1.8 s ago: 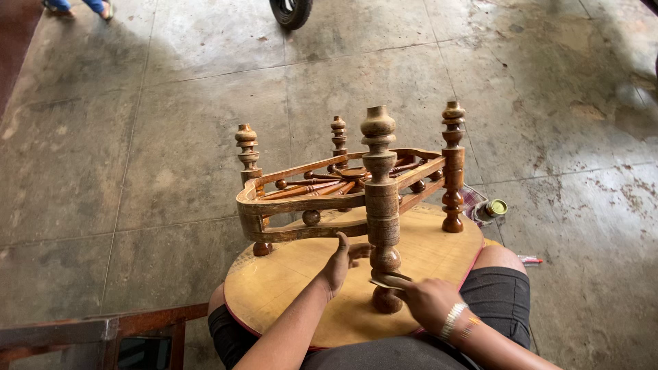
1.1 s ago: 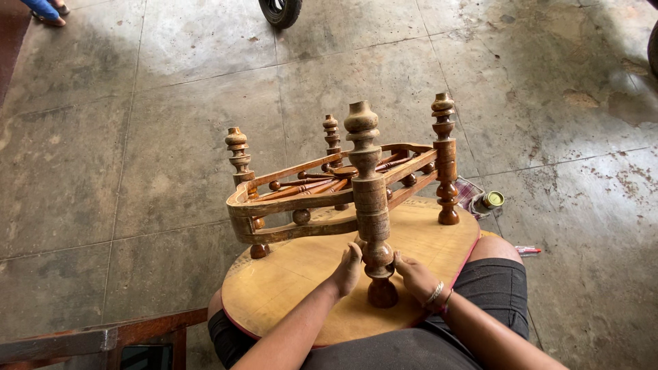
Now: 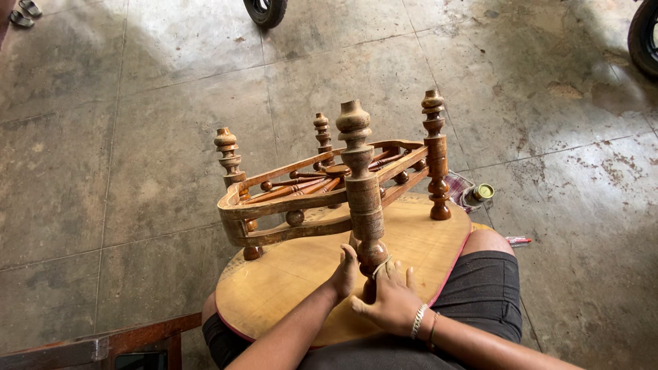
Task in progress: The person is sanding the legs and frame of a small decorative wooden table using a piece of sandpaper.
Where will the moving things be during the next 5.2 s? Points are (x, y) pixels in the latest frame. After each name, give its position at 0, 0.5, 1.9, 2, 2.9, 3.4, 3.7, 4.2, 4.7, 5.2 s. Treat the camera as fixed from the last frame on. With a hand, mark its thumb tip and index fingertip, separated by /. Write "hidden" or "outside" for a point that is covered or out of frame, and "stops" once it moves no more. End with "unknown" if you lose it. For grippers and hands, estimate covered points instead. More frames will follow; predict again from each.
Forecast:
folded piece of sandpaper: (381, 267) (387, 263) (410, 267) (413, 265) (387, 263) (389, 267) (398, 267) (388, 274) (385, 273) (383, 267)
left hand: (344, 244)/(374, 231) (346, 241)/(381, 242) (386, 253)/(390, 246) (393, 272)/(388, 253) (370, 265)/(368, 251) (362, 263)/(355, 257) (367, 279)/(366, 252) (394, 281)/(359, 231) (381, 270)/(366, 242) (391, 262)/(371, 246)
right hand: (354, 298)/(379, 266) (348, 289)/(372, 269) (411, 272)/(411, 267) (413, 269)/(413, 266) (390, 268)/(380, 263) (406, 275)/(402, 266) (402, 268)/(400, 264) (393, 272)/(393, 269) (395, 262)/(394, 261) (394, 259)/(393, 257)

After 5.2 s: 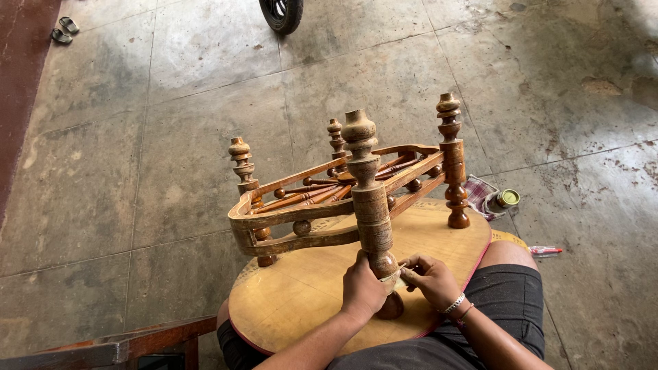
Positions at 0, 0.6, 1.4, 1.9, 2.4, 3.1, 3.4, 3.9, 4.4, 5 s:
folded piece of sandpaper: (391, 279) (389, 281) (395, 274) (383, 283) (396, 277) (397, 276) (388, 280) (385, 280) (392, 278) (376, 276)
left hand: (397, 274)/(377, 256) (392, 279)/(382, 256) (397, 270)/(378, 253) (390, 283)/(382, 253) (401, 278)/(388, 256) (402, 274)/(386, 252) (394, 281)/(389, 251) (394, 284)/(392, 258) (401, 278)/(385, 250) (378, 262)/(384, 254)
right hand: (403, 270)/(402, 267) (397, 270)/(395, 272) (397, 265)/(395, 266) (398, 274)/(398, 276) (403, 267)/(405, 273) (404, 268)/(406, 273) (402, 271)/(403, 274) (397, 273)/(401, 277) (401, 268)/(405, 272) (384, 276)/(394, 276)

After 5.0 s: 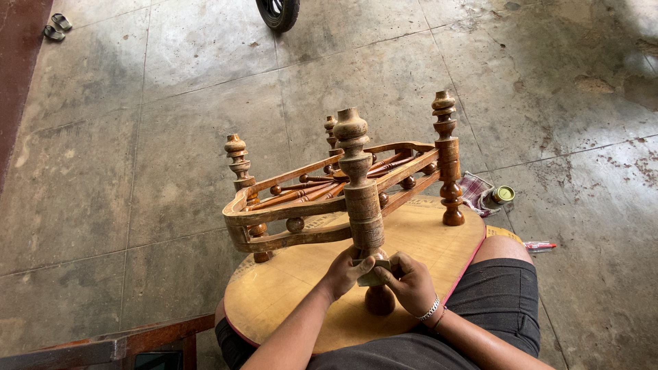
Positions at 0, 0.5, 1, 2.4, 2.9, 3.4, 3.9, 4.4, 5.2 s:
folded piece of sandpaper: (372, 272) (380, 269) (369, 273) (379, 281) (391, 270) (392, 269) (384, 279) (379, 290) (387, 293)
left hand: (373, 258)/(379, 250) (390, 260)/(383, 255) (375, 274)/(380, 255) (382, 284)/(379, 247) (395, 269)/(375, 248) (399, 269)/(376, 246) (394, 274)/(378, 247) (379, 292)/(373, 242) (396, 292)/(385, 278)
right hand: (380, 272)/(390, 272) (392, 263)/(396, 266) (380, 273)/(389, 275) (390, 274)/(392, 274) (396, 266)/(395, 263) (396, 265)/(398, 266) (394, 269)/(395, 269) (395, 293)/(400, 289) (398, 286)/(398, 283)

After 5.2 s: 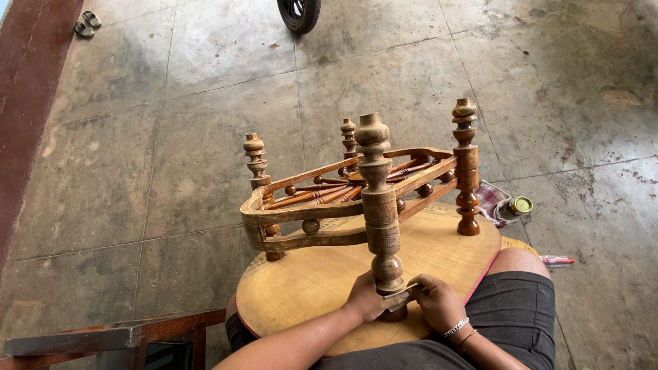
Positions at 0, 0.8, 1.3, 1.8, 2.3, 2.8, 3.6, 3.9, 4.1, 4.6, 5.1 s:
left hand: (407, 297)/(396, 283) (406, 296)/(392, 281) (406, 298)/(397, 282) (388, 309)/(397, 292) (404, 307)/(402, 282) (410, 300)/(401, 287) (390, 289)/(364, 278) (389, 287)/(365, 269) (391, 287)/(368, 273) (380, 283)/(358, 272) (378, 282)/(370, 270)
right hand: (408, 292)/(408, 288) (413, 289)/(413, 289) (414, 287)/(414, 288) (404, 304)/(406, 302) (414, 284)/(417, 284) (404, 297)/(392, 285) (389, 302)/(388, 298) (407, 298)/(407, 301) (399, 290)/(397, 297) (410, 308)/(405, 304) (392, 306)/(403, 304)

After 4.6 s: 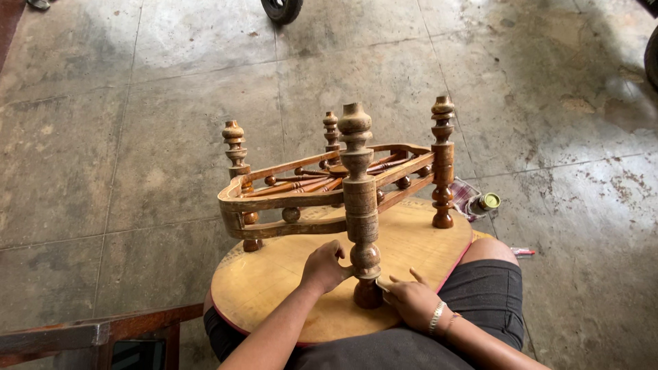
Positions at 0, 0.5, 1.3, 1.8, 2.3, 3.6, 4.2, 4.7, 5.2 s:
folded piece of sandpaper: (382, 285) (372, 285) (386, 283) (379, 274) (374, 265) stops
left hand: (359, 271)/(338, 260) (357, 270)/(350, 258) (357, 285)/(361, 269) (359, 282)/(352, 283) (367, 310)/(365, 286) (356, 300)/(352, 305) (355, 297)/(345, 309) stops
right hand: (387, 295)/(382, 291) (370, 293)/(380, 292) (392, 288)/(380, 283) (371, 278)/(363, 266) (375, 265)/(369, 258) (375, 260)/(371, 256) stops

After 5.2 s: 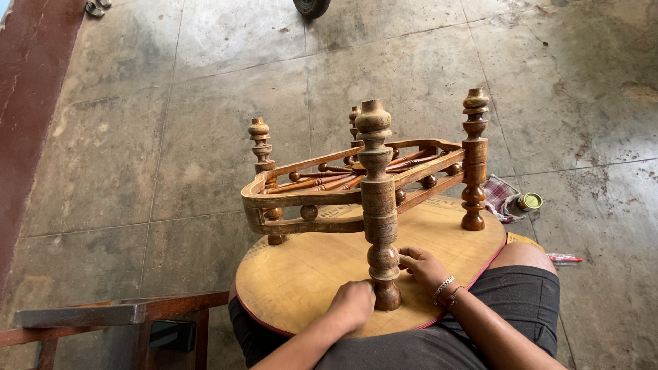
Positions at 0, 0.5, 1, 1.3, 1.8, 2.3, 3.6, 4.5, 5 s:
folded piece of sandpaper: (399, 263) (374, 287) (376, 290) (406, 283) (420, 285) (431, 285) (434, 294) (391, 296) (377, 296)
left hand: (372, 296)/(366, 305) (372, 295)/(369, 299) (370, 290)/(370, 295) (397, 286)/(387, 270) (406, 274)/(398, 254) (407, 256)/(403, 244) (317, 323)/(323, 322) (370, 331)/(367, 329) (375, 335)/(362, 333)
right hand: (399, 256)/(393, 254) (398, 257)/(392, 257) (412, 262)/(412, 256) (399, 290)/(402, 282) (415, 288)/(416, 273) (433, 290)/(433, 282) (440, 297)/(436, 300) (409, 301)/(384, 292) (388, 306)/(368, 299)

